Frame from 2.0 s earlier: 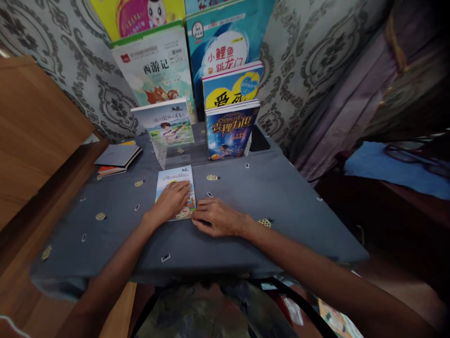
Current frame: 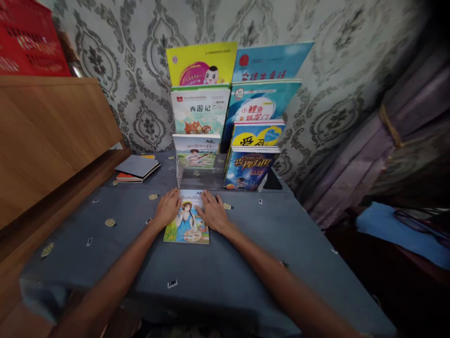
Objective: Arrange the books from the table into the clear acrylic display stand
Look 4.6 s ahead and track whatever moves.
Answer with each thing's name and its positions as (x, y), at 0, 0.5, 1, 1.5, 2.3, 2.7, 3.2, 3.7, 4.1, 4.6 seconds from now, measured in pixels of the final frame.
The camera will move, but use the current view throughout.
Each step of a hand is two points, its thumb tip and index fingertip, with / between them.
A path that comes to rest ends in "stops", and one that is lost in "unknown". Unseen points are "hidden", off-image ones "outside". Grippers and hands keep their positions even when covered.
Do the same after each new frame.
light blue book with girl in straw hat on cover: (188, 216) (187, 218) (192, 217) (189, 208) (192, 201) (192, 200) (192, 199) (193, 196) (194, 204) (195, 203)
left hand: (180, 199)/(180, 192) (178, 200)/(181, 189) (177, 196)/(175, 192) (164, 181)/(171, 184) (185, 199)/(188, 196) (187, 212)/(190, 198) (185, 209)/(188, 201) (184, 202)/(184, 197) (178, 199)/(184, 189) (181, 204)/(187, 196)
right hand: (197, 207)/(199, 194) (191, 220)/(193, 205) (195, 219)/(197, 203) (203, 200)/(198, 196) (209, 202)/(207, 204) (211, 201)/(207, 200) (211, 201)/(207, 200) (213, 200)/(208, 197) (211, 204)/(204, 195) (211, 207)/(205, 196)

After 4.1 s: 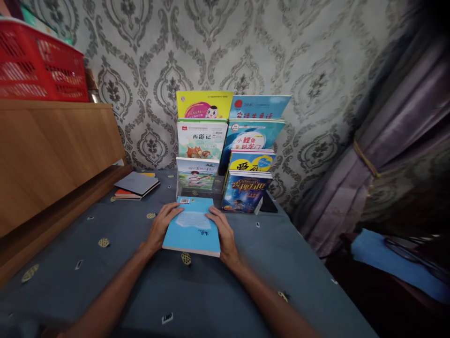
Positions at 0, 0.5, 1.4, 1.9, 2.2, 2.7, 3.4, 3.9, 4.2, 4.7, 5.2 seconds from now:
light blue book with girl in straw hat on cover: (193, 225) (194, 224) (194, 212) (194, 206) (195, 199) (197, 171) stops
left hand: (177, 219)/(184, 209) (180, 224)/(186, 216) (180, 214)/(185, 202) (178, 203)/(182, 193) (178, 195)/(183, 187) (181, 175)/(181, 175) (182, 170)/(181, 169) (181, 165)/(180, 167) (180, 164)/(180, 166) (181, 163)/(179, 165) (180, 162)/(178, 163)
right hand: (210, 226)/(204, 216) (209, 228)/(203, 217) (206, 221)/(204, 208) (207, 212)/(204, 200) (206, 206)/(205, 192) (213, 173)/(210, 169) (211, 177)/(210, 170) stops

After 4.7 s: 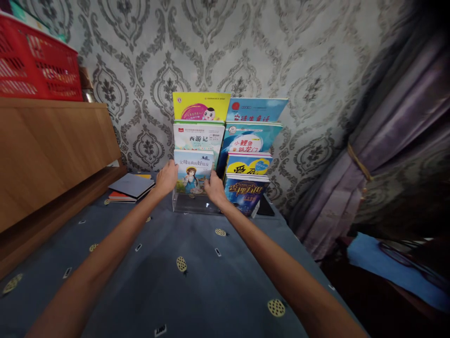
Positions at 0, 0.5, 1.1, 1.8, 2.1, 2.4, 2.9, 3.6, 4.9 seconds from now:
left hand: (177, 166)/(175, 167) (176, 164)/(175, 165) (183, 163)/(192, 148) (184, 164)/(193, 147) (185, 165)/(193, 146) (184, 167)/(194, 147) (184, 165)/(194, 148) (182, 165)/(193, 148) (179, 168)/(188, 149)
right hand: (208, 180)/(207, 171) (207, 179)/(207, 173) (207, 181)/(206, 172) (192, 234)/(182, 222) (191, 236)/(180, 228) (191, 236)/(181, 230) stops

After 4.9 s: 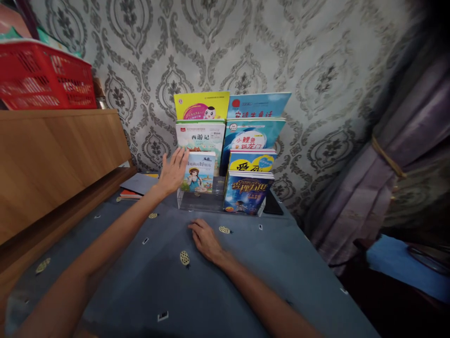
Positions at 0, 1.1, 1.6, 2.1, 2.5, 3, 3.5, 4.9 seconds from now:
plain grey notebook: (139, 183) (140, 183) (141, 183) (141, 183) (137, 190) (136, 196) (143, 216) (187, 235)
left hand: (182, 167)/(190, 148) (151, 197)/(145, 187) (147, 193)/(144, 194) (145, 195)/(149, 194) (138, 205)/(143, 203) (132, 205)/(140, 196) (143, 232)/(148, 223) (176, 224)/(178, 222)

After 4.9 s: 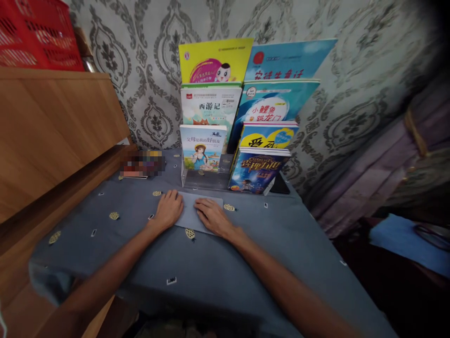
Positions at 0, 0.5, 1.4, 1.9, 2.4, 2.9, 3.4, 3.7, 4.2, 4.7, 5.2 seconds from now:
left hand: (182, 202)/(183, 200) (183, 202)/(186, 196) (193, 206)/(196, 197) (182, 210)/(182, 200) (181, 217)/(186, 207) (193, 201)/(196, 198) (192, 194)/(196, 194) (189, 192)/(193, 194) (188, 195)/(192, 192) (186, 194)/(191, 188) (184, 194)/(190, 189)
right hand: (198, 212)/(191, 207) (199, 214)/(198, 202) (209, 214)/(208, 202) (209, 215)/(209, 203) (215, 222)/(219, 216) (209, 238)/(210, 235) (202, 246)/(207, 224) (204, 240)/(209, 222) (205, 236)/(210, 220) (190, 205)/(189, 197) (195, 199)/(196, 191)

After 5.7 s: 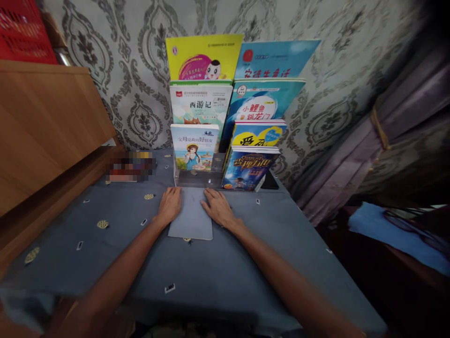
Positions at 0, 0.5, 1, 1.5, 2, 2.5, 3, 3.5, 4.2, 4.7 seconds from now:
plain grey notebook: (192, 212) (191, 212) (192, 212) (193, 211) (193, 211) (192, 212) (193, 212) (192, 208) (185, 190) (194, 210)
left hand: (178, 196)/(183, 190) (180, 202)/(185, 196) (170, 238)/(180, 229) (196, 215)/(201, 207) (206, 218)/(217, 213) (191, 243)/(205, 237) (168, 219)/(185, 216) (178, 205)/(187, 198) (175, 192)/(174, 190) (183, 208)/(178, 195)
right hand: (203, 201)/(203, 192) (202, 201)/(203, 192) (202, 201)/(202, 192) (206, 191)/(204, 185) (206, 190)/(204, 185) (201, 204)/(201, 194) (202, 205)/(201, 194) (204, 198)/(202, 196) (203, 198)/(203, 203) (208, 212)/(210, 217)

